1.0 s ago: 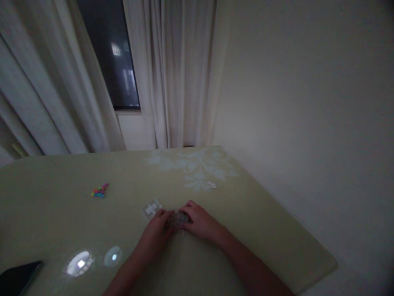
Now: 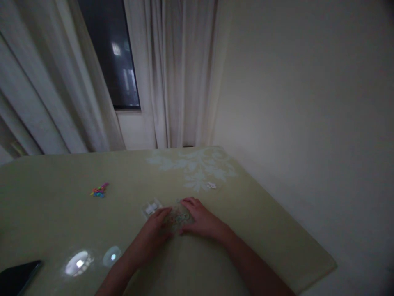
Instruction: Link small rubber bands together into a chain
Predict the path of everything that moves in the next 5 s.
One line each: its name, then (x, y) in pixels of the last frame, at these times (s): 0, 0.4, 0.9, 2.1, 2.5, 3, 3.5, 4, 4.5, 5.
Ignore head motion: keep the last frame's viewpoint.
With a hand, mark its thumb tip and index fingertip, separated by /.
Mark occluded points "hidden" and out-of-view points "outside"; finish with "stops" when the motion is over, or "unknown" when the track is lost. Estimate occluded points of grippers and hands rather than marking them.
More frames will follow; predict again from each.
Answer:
left hand: (170, 228)/(174, 210) (176, 216)/(180, 213) (172, 213)/(177, 210) (169, 215)/(178, 208) (150, 257)/(168, 224) (160, 239)/(171, 219) (175, 240)/(180, 219) (176, 217)/(181, 219) (172, 217)/(182, 206) (174, 215)/(181, 214)
right hand: (179, 236)/(178, 203) (178, 215)/(174, 213) (181, 210)/(176, 210) (181, 209)/(175, 207) (182, 210)/(175, 200) (193, 231)/(187, 214) (183, 246)/(178, 219) (181, 218)/(179, 219) (185, 210)/(178, 207) (185, 214)/(180, 208)

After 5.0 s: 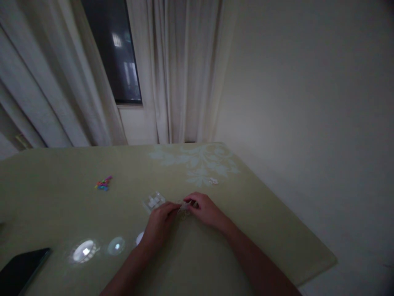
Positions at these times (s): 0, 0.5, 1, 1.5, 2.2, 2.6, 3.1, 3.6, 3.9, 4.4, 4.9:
left hand: (177, 209)/(183, 209) (171, 214)/(181, 205) (178, 217)/(183, 218) (176, 211)/(179, 211) (158, 223)/(165, 225) (164, 214)/(167, 216) (172, 209)/(173, 210) (176, 212)/(181, 209) (176, 209)/(178, 204) (174, 208)/(176, 206) (174, 209)/(179, 205)
right hand: (187, 208)/(182, 202) (187, 207)/(182, 208) (193, 216)/(192, 211) (193, 219)/(193, 218) (185, 243)/(186, 236) (189, 246)/(187, 245) (185, 213)/(188, 210) (179, 215)/(183, 211) (190, 200)/(190, 199) (188, 208)/(187, 207) (185, 205)/(186, 206)

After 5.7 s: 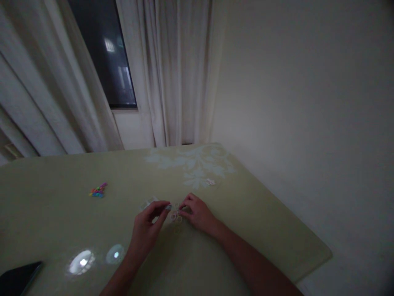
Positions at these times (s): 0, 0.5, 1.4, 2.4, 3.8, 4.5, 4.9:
bunch of light blue rubber bands: (169, 206) (168, 208) (172, 210) (174, 209) (147, 197) (146, 206) (144, 205)
left hand: (168, 209)/(169, 207) (167, 209)/(169, 206) (172, 212)/(173, 210) (173, 211)/(175, 207) (148, 198)/(146, 197) (144, 207)/(147, 205) (142, 207)/(145, 206)
right hand: (179, 214)/(179, 211) (182, 205)/(181, 206) (172, 213)/(173, 210) (173, 211)/(175, 211) (183, 213)/(182, 213) (186, 211)/(186, 212) (188, 206)/(188, 208)

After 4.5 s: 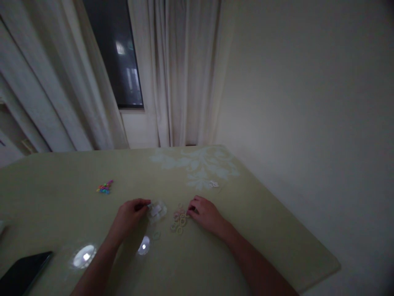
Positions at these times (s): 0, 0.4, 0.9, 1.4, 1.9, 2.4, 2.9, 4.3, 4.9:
bunch of yellow rubber bands: hidden hidden hidden hidden hidden hidden (180, 207) (178, 209) (173, 206)
left hand: (148, 205)/(151, 204) (146, 205)/(149, 204) (140, 212)/(151, 208) (142, 215)/(153, 215) (163, 214)/(171, 211) (178, 215)/(183, 216) (175, 210)/(179, 206) (174, 211)/(178, 208) (170, 207)/(173, 205)
right hand: (188, 212)/(189, 212) (190, 207)/(191, 209) (190, 208)/(191, 209) (189, 215)/(188, 214) (190, 211)/(188, 211) (187, 206)/(187, 206) (181, 207)/(181, 208) (179, 212)/(180, 211) (179, 224)/(179, 223)

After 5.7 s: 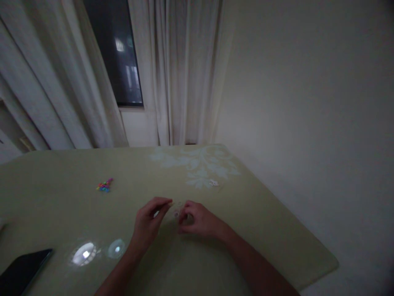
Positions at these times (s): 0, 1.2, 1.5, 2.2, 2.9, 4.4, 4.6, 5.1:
bunch of yellow rubber bands: (171, 203) (170, 202) hidden hidden hidden (155, 203) stops
left hand: (170, 205)/(172, 202) (168, 203)/(170, 202) (152, 199)/(157, 198) (154, 208)/(165, 200) (171, 209)/(174, 212) (169, 213)/(178, 212) (172, 208)/(177, 206) (174, 207)/(176, 204)
right hand: (179, 228)/(179, 224) (182, 202)/(181, 205) (186, 196)/(185, 199) (183, 206)/(179, 205) (188, 201)/(187, 202) (184, 199)/(185, 202) (181, 203)/(183, 206) (187, 206)/(187, 206)

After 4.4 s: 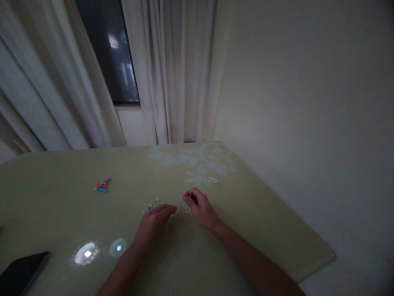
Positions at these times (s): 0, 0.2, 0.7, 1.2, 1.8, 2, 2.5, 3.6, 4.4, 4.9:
bunch of pink rubber bands: hidden (177, 203) (174, 203) (174, 207) (173, 208) (173, 208) (176, 211) (170, 204) (171, 205) (171, 208)
left hand: (169, 211)/(178, 210) (171, 206)/(176, 204) (173, 205)/(175, 202) (173, 207)/(175, 206) (173, 208)/(173, 208) (172, 208)/(174, 208) (175, 211)/(177, 209) (171, 204)/(170, 203) (171, 204)/(169, 206) (172, 206)/(175, 203)
right hand: (183, 197)/(184, 200) (180, 200)/(182, 204) (186, 203)/(186, 203) (190, 211)/(190, 210) (188, 206)/(188, 207) (184, 203)/(186, 206) (178, 210)/(180, 212) (181, 212)/(181, 211) (181, 212)/(182, 213) (179, 215)/(181, 213)

